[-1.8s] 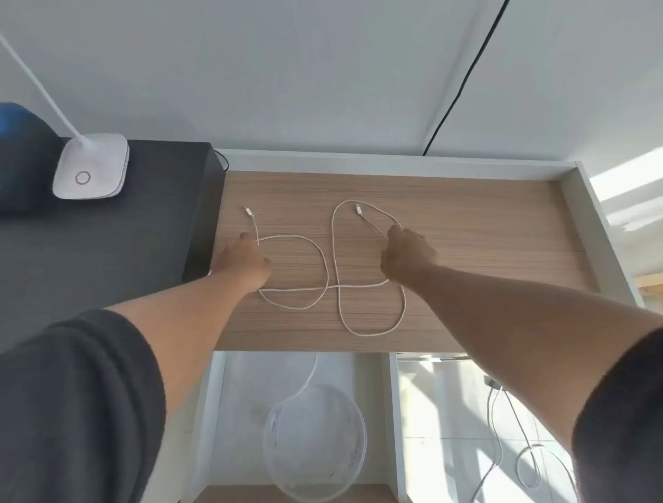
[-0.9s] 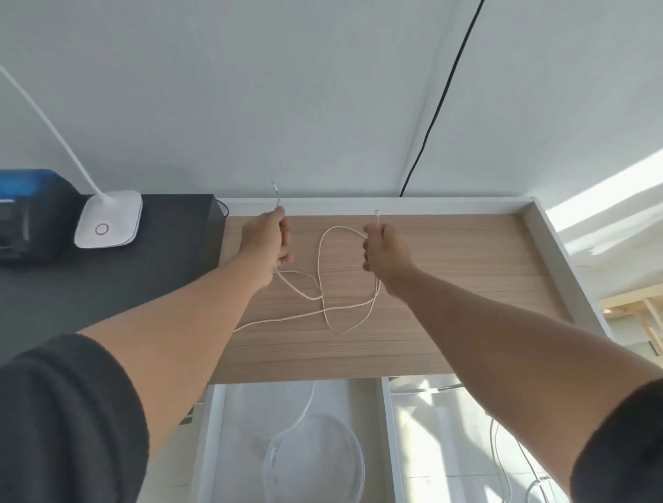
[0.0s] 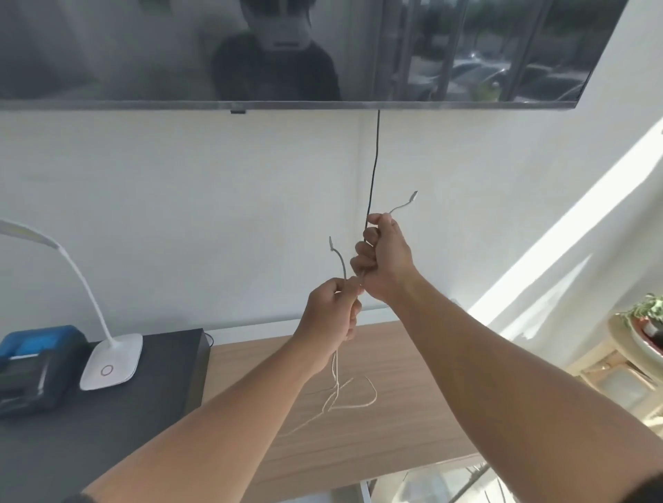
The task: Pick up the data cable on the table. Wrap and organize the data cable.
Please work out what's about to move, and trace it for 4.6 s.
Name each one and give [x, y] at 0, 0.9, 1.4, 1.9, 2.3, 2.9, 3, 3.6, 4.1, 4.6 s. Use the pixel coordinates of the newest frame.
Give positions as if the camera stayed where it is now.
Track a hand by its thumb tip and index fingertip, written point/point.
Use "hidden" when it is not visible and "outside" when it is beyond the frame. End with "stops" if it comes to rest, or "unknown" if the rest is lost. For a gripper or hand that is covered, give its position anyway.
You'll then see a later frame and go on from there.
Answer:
white data cable: [337, 379] [361, 338] [350, 322] [323, 258] [314, 227] [452, 194] [457, 192] [461, 215] [422, 316] [424, 252]
left hand: [356, 279]/[361, 298] [399, 244]/[391, 271] [366, 202]/[372, 252] [402, 199]/[393, 227] [425, 122]/[408, 171] [453, 173]/[445, 221] [444, 190]/[439, 234] [437, 249]/[430, 297] [399, 207]/[377, 235] [405, 143]/[398, 189]
right hand: [376, 224]/[369, 224] [389, 83]/[407, 77] unknown

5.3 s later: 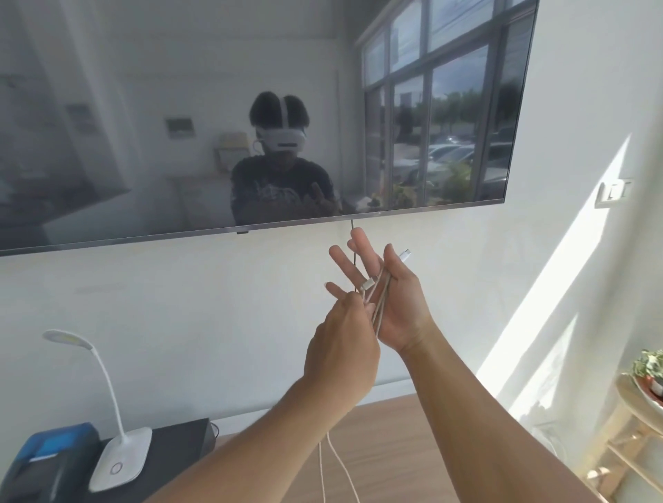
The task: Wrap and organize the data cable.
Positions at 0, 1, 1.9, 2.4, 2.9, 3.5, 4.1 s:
white data cable: [380, 309] [387, 334] [379, 350] [378, 328] [377, 339] [378, 365] [380, 358]
left hand: [361, 308]/[364, 314] [354, 355]/[358, 383] [354, 279]/[360, 301] [363, 326]/[363, 351] [355, 350]/[354, 386] [337, 330]/[326, 357] [357, 303]/[363, 332]

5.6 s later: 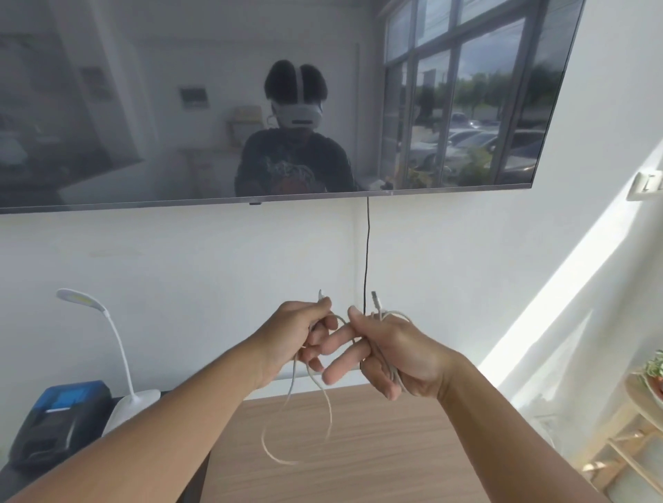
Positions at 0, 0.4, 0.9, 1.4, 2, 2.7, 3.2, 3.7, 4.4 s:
white data cable: [381, 355] [382, 349] [381, 335] [390, 320] [394, 362] [381, 348] [395, 340] [392, 369] [373, 366]
left hand: [330, 298]/[334, 330] [355, 290]/[359, 318] [365, 315]/[362, 344] [352, 340]/[350, 371] [333, 313]/[331, 341] [367, 326]/[365, 356] [356, 353]/[354, 384] [329, 325]/[328, 350] [359, 332]/[361, 355]
right hand: [350, 305]/[327, 350] [372, 294]/[343, 313] [374, 279]/[348, 282] [398, 258]/[377, 267] [360, 310]/[342, 359] [375, 292]/[342, 288] [398, 276]/[372, 274] [362, 325]/[336, 357] [365, 310]/[338, 321]

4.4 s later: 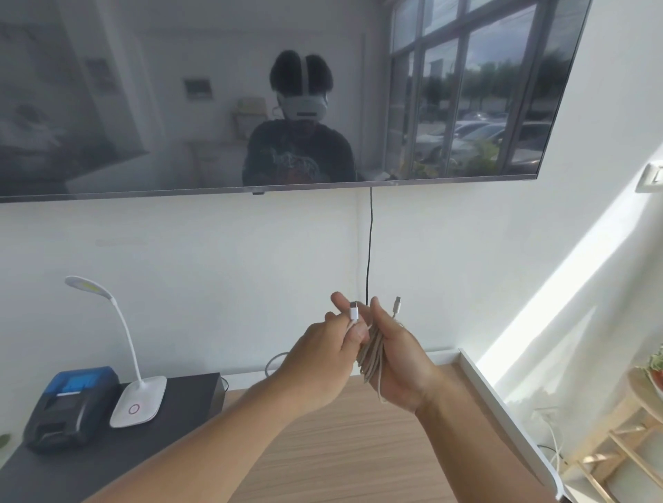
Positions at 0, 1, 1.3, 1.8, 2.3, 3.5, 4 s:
white data cable: [373, 353] [385, 351] [375, 376] [374, 356] [382, 327] [390, 334] [383, 341]
left hand: [359, 319]/[362, 341] [325, 347]/[319, 368] [348, 332]/[335, 361] [338, 331]/[333, 341] [331, 358]/[304, 377] [333, 389]/[329, 411] [385, 415]/[361, 428]
right hand: [366, 298]/[339, 310] [366, 301]/[352, 325] [340, 342]/[317, 376] [355, 315]/[326, 323] [355, 298]/[335, 299] [398, 283]/[376, 287] [390, 283]/[367, 278]

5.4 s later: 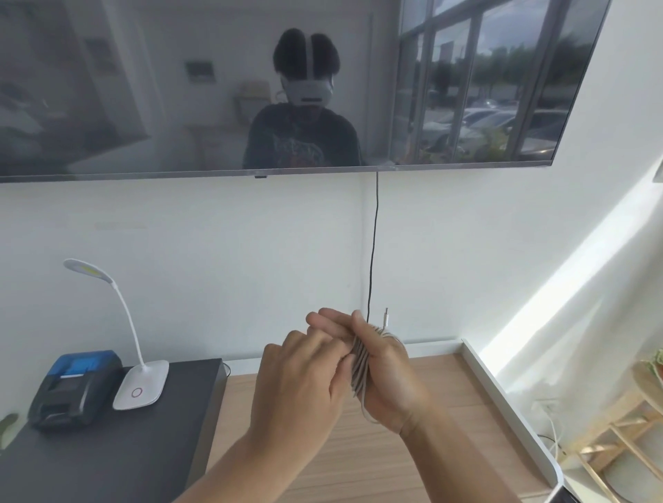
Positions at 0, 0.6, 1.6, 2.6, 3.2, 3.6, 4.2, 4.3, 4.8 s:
white data cable: [363, 365] [344, 417] [341, 410] [335, 415] [331, 414] [335, 401] [336, 396] stops
left hand: [346, 357]/[345, 359] [332, 353]/[367, 372] [336, 389]/[338, 405] [326, 367]/[357, 331] [329, 339]/[330, 343] [328, 376]/[332, 373] [329, 369]/[335, 372] [330, 369]/[333, 370] [328, 396]/[326, 361]
right hand: [352, 312]/[321, 316] [325, 336]/[313, 350] [327, 375]/[331, 406] [327, 370]/[339, 393] [321, 377]/[330, 397] [335, 359]/[336, 386] [332, 356]/[339, 379] [330, 358]/[339, 378] [334, 359]/[332, 375]

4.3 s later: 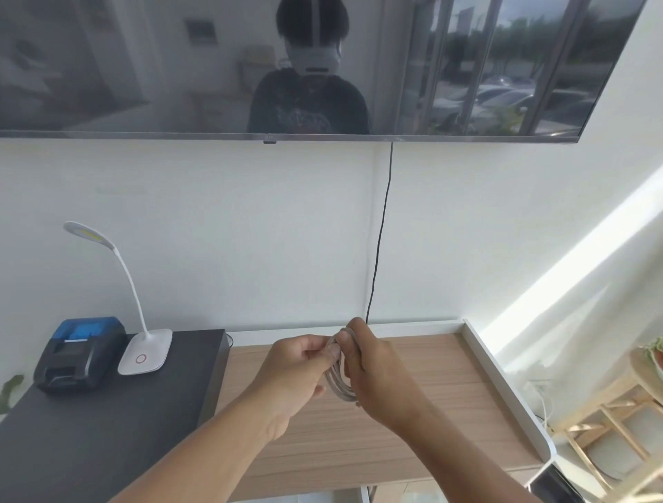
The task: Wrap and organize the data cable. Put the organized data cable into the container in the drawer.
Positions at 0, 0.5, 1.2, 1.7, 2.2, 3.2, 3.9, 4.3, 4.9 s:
white data cable: [342, 368] [340, 367] [315, 429] outside outside outside outside outside outside
left hand: [340, 343]/[342, 344] [337, 369]/[336, 334] [291, 413]/[295, 418] outside outside outside outside outside outside
right hand: [341, 331]/[348, 352] [344, 333]/[341, 349] [325, 399]/[314, 418] outside outside outside outside outside outside

